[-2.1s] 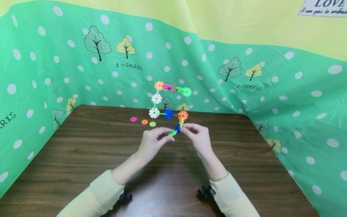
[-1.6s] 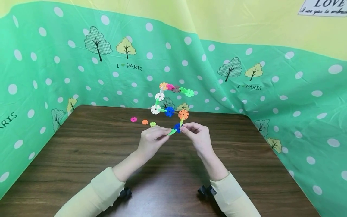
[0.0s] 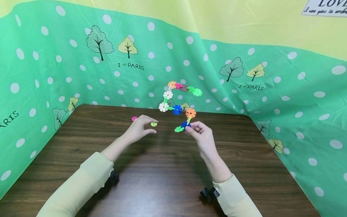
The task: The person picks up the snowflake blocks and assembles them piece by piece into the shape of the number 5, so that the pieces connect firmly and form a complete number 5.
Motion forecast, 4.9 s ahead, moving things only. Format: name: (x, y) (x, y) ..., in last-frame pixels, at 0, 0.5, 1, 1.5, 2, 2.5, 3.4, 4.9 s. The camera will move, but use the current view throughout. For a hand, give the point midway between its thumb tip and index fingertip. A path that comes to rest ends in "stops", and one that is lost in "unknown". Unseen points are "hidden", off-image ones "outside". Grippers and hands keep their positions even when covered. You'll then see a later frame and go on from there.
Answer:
orange snowflake block: (146, 122) (146, 123) (145, 129) (143, 130) (149, 128) (160, 128) (169, 130) (171, 133)
left hand: (162, 128) (152, 127) (150, 130) (150, 133) (156, 129) (167, 130) (176, 132) (177, 134)

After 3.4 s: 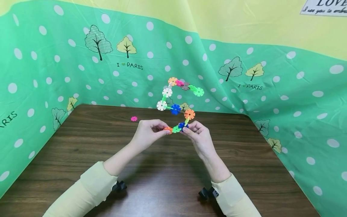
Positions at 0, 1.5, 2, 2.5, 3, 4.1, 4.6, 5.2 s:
orange snowflake block: (169, 130) (170, 133) (170, 130) (172, 131) (175, 132) (176, 131) stops
pink snowflake block: (134, 119) (134, 119) (134, 119) (134, 119) hidden (135, 127) (134, 128) (140, 127)
left hand: (175, 131) (176, 134) (176, 130) (177, 131) (159, 124) (140, 128) (139, 129) (143, 126)
right hand: (190, 128) (189, 130) (184, 132) (178, 135) (183, 135) stops

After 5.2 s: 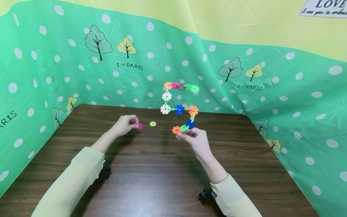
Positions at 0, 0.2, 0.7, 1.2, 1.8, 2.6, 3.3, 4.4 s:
pink snowflake block: (139, 127) (144, 125) (156, 126) (165, 127) (170, 129) (172, 131) (176, 129) (175, 130)
left hand: (142, 126) (147, 125) (160, 126) (169, 129) (173, 130) (175, 132) (178, 132) (178, 133)

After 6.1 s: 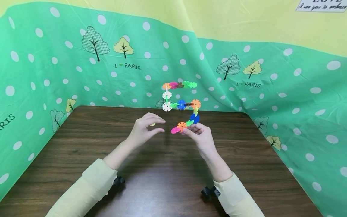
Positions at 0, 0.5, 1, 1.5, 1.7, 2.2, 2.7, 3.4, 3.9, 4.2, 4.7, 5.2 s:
yellow-green snowflake block: (152, 124) (152, 124) (152, 129) (150, 133) (151, 132) (156, 126) (160, 128) (163, 130) (165, 132) stops
left hand: (170, 127) (156, 124) (157, 131) (156, 134) (157, 132) (162, 126) (167, 129) (170, 131) (171, 132) (172, 134) (172, 136) (173, 130)

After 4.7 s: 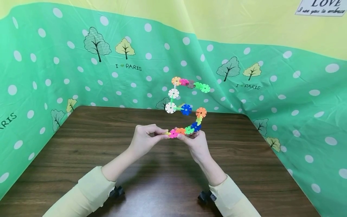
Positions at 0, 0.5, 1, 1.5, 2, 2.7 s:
multicolored snowflake block assembly: (187, 110) (185, 108) (176, 115) (167, 120) (166, 134) (161, 142)
orange snowflake block: (181, 131) (181, 129) (177, 137) (171, 145) (169, 155) (165, 160)
pink snowflake block: (173, 134) (174, 132) (170, 141) (166, 149) (164, 160) (161, 164)
yellow-green snowflake block: (168, 134) (167, 134) (163, 145) (160, 155) (159, 164) (157, 169)
left hand: (173, 136) (174, 131) (163, 104) (157, 105) (159, 120) (155, 132)
right hand: (184, 133) (183, 131) (179, 138) (179, 147) (176, 158) (173, 163)

